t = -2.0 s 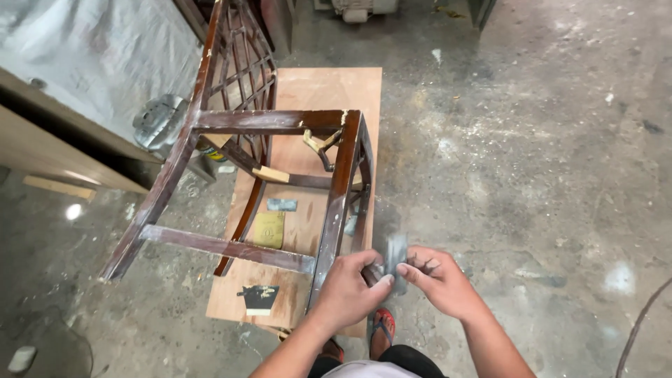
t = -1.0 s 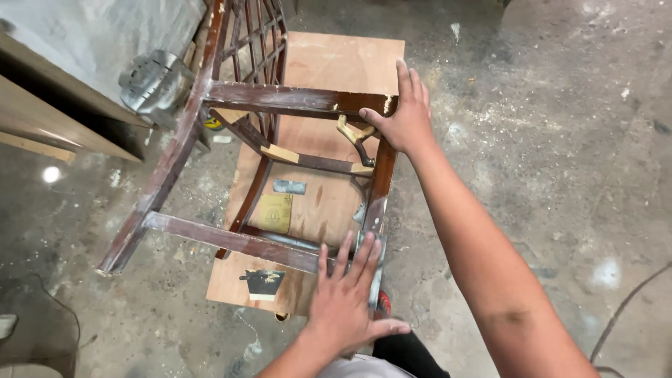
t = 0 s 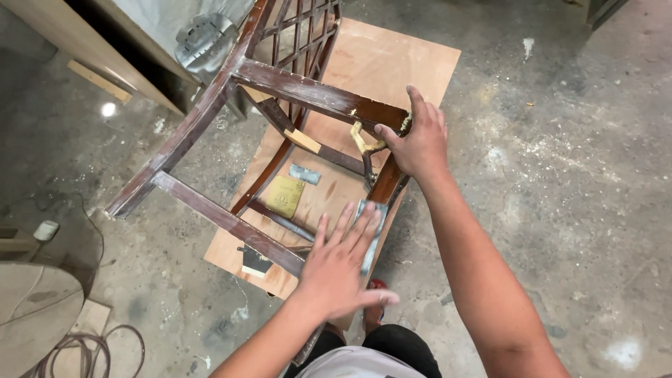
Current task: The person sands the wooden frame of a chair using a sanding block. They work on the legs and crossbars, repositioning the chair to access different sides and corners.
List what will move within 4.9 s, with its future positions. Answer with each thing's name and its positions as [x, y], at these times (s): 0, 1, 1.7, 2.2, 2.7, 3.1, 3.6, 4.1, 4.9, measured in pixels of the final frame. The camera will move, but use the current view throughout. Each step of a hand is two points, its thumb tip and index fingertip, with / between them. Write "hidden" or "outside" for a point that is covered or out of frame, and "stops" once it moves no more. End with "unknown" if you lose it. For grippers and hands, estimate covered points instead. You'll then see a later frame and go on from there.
folded gray-blue sandpaper: [370, 235] [362, 233] [354, 256] [379, 235] [354, 277] [361, 241] [365, 232] [366, 228] [342, 271]
left hand: [405, 297]/[378, 214] [396, 290]/[374, 209] [377, 325]/[368, 237] [394, 283]/[392, 212] [373, 307]/[368, 251] [399, 304]/[375, 217] [399, 296]/[378, 210] [401, 280]/[382, 202] [379, 324]/[354, 245]
right hand: [379, 126]/[410, 88] [379, 124]/[405, 93] [377, 130]/[405, 101] [378, 124]/[405, 100] [379, 124]/[405, 103] [379, 129]/[401, 105] [376, 126]/[401, 101] [377, 125]/[401, 104] [389, 202]/[428, 164]

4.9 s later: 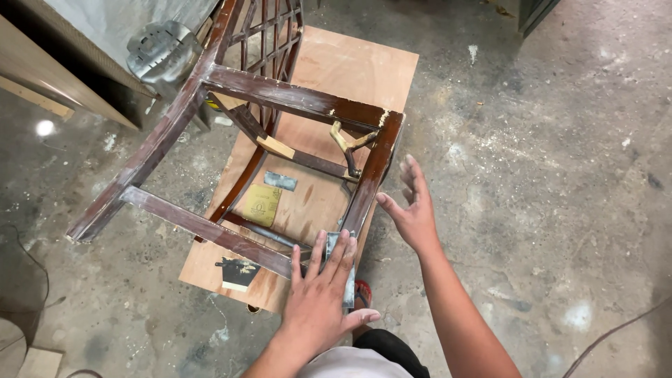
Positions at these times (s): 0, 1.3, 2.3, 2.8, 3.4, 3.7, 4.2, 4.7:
folded gray-blue sandpaper: [342, 267] [341, 252] [284, 247] [313, 306] [342, 274] [350, 259] [351, 243] [343, 261]
left hand: [382, 315]/[354, 239] [382, 314]/[355, 227] [271, 284]/[255, 257] [273, 297]/[288, 295] [287, 264]/[295, 235] [291, 252]/[289, 248] stops
right hand: [379, 195]/[410, 157] [374, 204]/[385, 171] [287, 310]/[309, 241] [318, 311]/[323, 307] [356, 305]/[341, 261] [357, 282]/[342, 246] [356, 274]/[344, 234] [348, 292]/[334, 247]

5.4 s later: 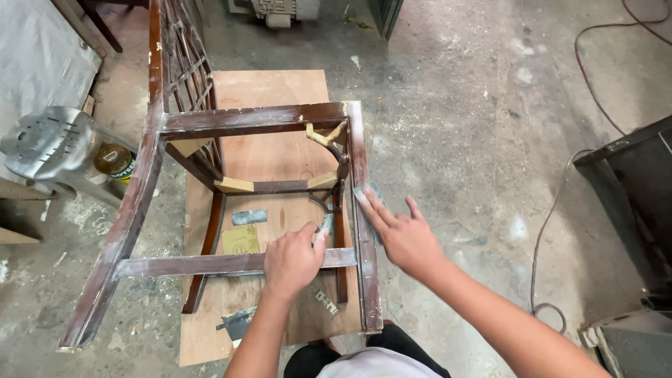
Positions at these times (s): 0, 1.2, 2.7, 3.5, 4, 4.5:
folded gray-blue sandpaper: [371, 206] [362, 188] [357, 182] [365, 187] [430, 233] [398, 176]
left hand: [322, 239]/[316, 237] [324, 234]/[316, 237] [321, 230]/[313, 228] [311, 236]/[309, 216] [356, 201]/[343, 177] [369, 308]/[372, 279]
right hand: [390, 234]/[362, 199] [381, 212]/[355, 182] [374, 203]/[347, 177] [385, 200]/[352, 185] [451, 268]/[411, 245] [400, 183]/[406, 174]

